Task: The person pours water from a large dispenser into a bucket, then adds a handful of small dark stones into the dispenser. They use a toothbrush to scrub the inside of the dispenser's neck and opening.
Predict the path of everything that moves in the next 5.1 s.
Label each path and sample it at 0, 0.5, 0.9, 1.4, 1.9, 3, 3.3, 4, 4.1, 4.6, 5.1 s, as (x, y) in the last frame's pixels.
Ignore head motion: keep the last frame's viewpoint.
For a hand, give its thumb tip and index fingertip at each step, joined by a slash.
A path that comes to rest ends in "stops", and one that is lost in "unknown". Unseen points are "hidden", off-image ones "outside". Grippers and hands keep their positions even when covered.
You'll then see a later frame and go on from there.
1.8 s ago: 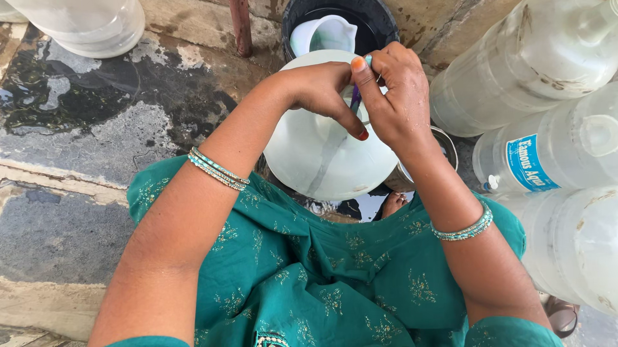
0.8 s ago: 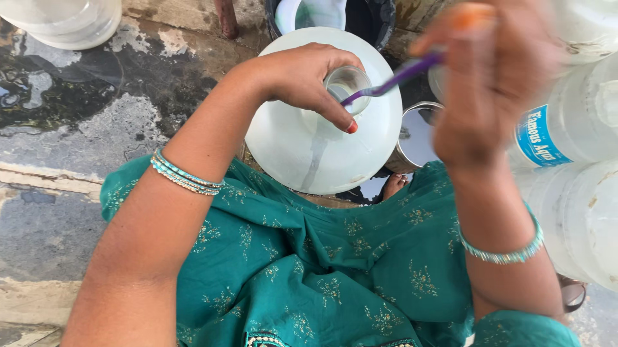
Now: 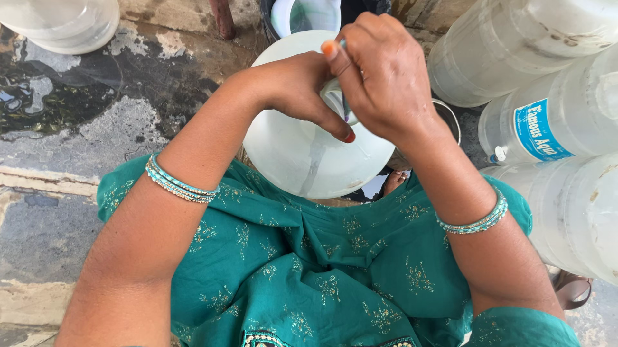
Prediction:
purple and teal toothbrush: (346, 101) (347, 80) (354, 89) (400, 94) (367, 90) (395, 100) (405, 103) (369, 66) (366, 69) (369, 59) (370, 75)
large translucent water dispenser jug: (321, 118) (320, 115) (322, 117) (323, 117) (328, 114) (330, 118) (327, 117) (331, 107) (332, 108) (329, 108) (332, 112)
left hand: (343, 142)/(349, 91) (342, 134)/(350, 85) (344, 140)/(353, 86) (339, 139)/(357, 98) (338, 138)/(357, 93) (339, 140)/(358, 97) (332, 142)/(360, 105) (368, 89)/(371, 74) (370, 88)/(373, 76) (370, 86)/(382, 71) (375, 110)/(368, 22)
right hand: (332, 47)/(345, 56) (369, 25)/(359, 54) (364, 39)/(363, 68) (475, 42)/(445, 60) (384, 31)/(384, 51) (351, 56)/(360, 70) (460, 63)/(435, 82) (378, 22)/(376, 47) (373, 41)/(375, 42) (399, 41)/(403, 25) (394, 34)/(383, 43)

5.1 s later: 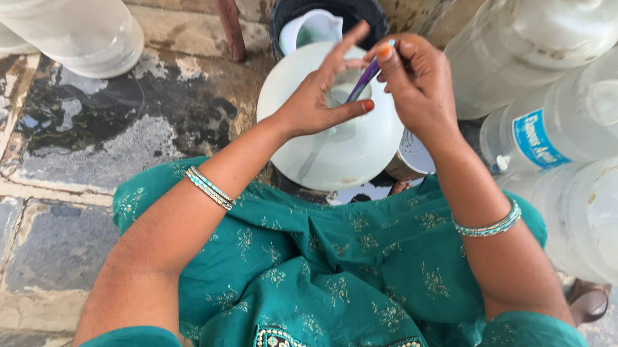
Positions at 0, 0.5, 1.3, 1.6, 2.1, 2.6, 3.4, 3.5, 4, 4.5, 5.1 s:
purple and teal toothbrush: (363, 81) (355, 80) (354, 88) (355, 89) (351, 90) (395, 84) (388, 99) (365, 101) (382, 104) (386, 115) (380, 98)
left hand: (369, 112)/(358, 35) (362, 105)/(350, 61) (343, 136)/(363, 83) (339, 143)/(360, 90) (347, 142)/(353, 95) (332, 134)/(366, 99) (329, 136)/(365, 100) (329, 135)/(370, 94) (329, 138)/(366, 103) (338, 141)/(368, 101) (339, 144)/(369, 102)
right hand: (381, 45)/(373, 53) (376, 57)/(365, 64) (377, 50)/(365, 66) (363, 51)/(362, 74) (351, 52)/(354, 69) (460, 34)/(434, 52) (431, 71)/(416, 77) (379, 70)/(377, 80) (407, 79)/(402, 85) (407, 112)/(404, 112) (414, 57)/(397, 77)

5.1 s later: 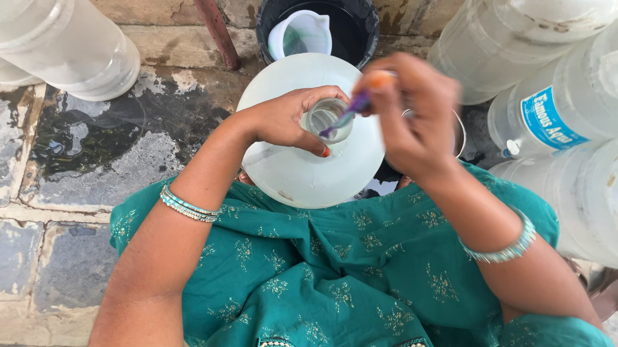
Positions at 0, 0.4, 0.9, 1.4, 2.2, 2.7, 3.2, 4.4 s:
purple and teal toothbrush: (348, 116) (362, 95) (328, 101) (339, 87) (371, 83) (365, 95) (328, 111) (325, 118)
large translucent water dispenser jug: (311, 131) (307, 129) (300, 129) (296, 132) (295, 133) (295, 134) (298, 134) (301, 133)
left hand: (322, 157)/(349, 112) (323, 153)/(347, 107) (326, 150)/(347, 80) (333, 145)/(342, 94) (332, 151)/(345, 99) (320, 150)/(342, 102) (313, 158)/(348, 106) (310, 155)/(338, 113)
right hand: (374, 74)/(365, 92) (419, 53)/(399, 58) (338, 65)/(334, 81) (379, 39)/(362, 57) (444, 22)/(429, 41) (423, 46)/(403, 52) (349, 66)/(348, 82) (328, 84)/(329, 102)

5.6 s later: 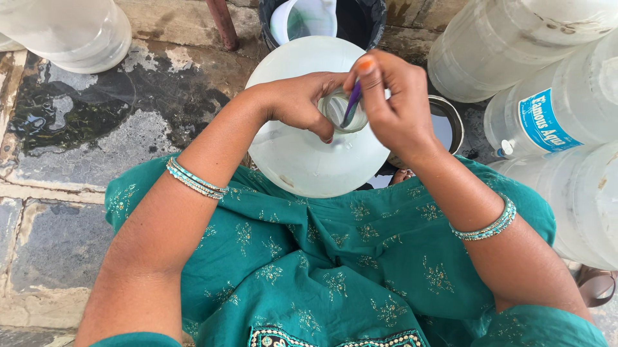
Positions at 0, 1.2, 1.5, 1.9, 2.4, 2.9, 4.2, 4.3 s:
purple and teal toothbrush: (352, 102) (351, 114) (355, 102) (353, 93) (355, 101) (354, 84) stops
left hand: (327, 141)/(361, 101) (328, 142)/(360, 102) (332, 142)/(358, 105) (328, 139)/(361, 103) (332, 141)/(355, 106) (366, 118)/(342, 67) (349, 129)/(362, 71) (347, 129)/(362, 71)
right hand: (364, 60)/(355, 85) (344, 95)/(351, 98) (362, 52)/(358, 81) (388, 48)/(360, 74) (363, 61)/(358, 86) (366, 53)/(357, 71) (370, 49)/(362, 67) (370, 52)/(362, 67)

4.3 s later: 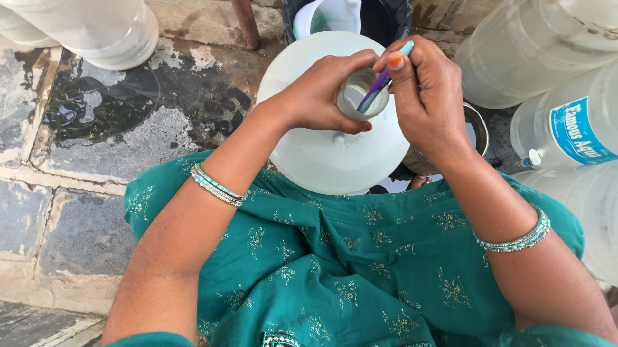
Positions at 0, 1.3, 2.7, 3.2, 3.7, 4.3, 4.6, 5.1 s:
purple and teal toothbrush: (376, 89) (379, 86) (370, 79) (362, 86) (364, 88) (372, 86) (372, 87) (366, 93)
left hand: (366, 131)/(383, 73) (372, 124)/(389, 80) (369, 99)/(334, 25) (362, 132)/(324, 52) (348, 191)/(365, 139) (349, 190)/(370, 134) (354, 156)/(344, 138) (355, 53)/(321, 60)
right hand: (393, 54)/(384, 69) (396, 50)/(380, 73) (361, 80)/(371, 73) (353, 90)/(366, 82) (354, 92)/(367, 83) (361, 88)/(374, 81) (362, 91)/(373, 83) (360, 96)/(367, 86)

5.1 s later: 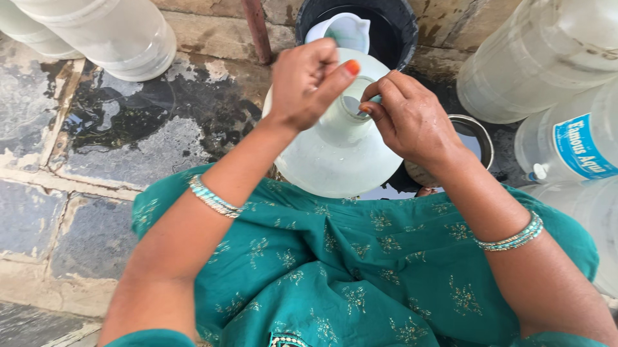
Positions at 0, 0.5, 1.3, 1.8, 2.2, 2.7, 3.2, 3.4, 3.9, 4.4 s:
purple and teal toothbrush: (369, 104) (364, 106) (425, 84) (388, 96) (380, 105) (378, 107) (377, 108) (376, 108) (368, 113) (415, 108)
left hand: (359, 67)/(327, 72) (372, 48)/(372, 92) (359, 44)/(381, 108) (359, 42)/(380, 108) (369, 47)/(381, 112) (374, 53)/(379, 112) (374, 58)/(382, 107) (372, 58)/(378, 110) (366, 60)/(390, 90) (359, 70)/(384, 126)
right hand: (364, 107)/(370, 98) (367, 85)/(373, 88) (530, 30)/(493, 52) (451, 43)/(436, 49) (400, 77)/(395, 94) (389, 82)/(385, 95) (390, 84)/(386, 98) (389, 83)/(385, 96) (373, 77)/(382, 99) (453, 66)/(433, 82)

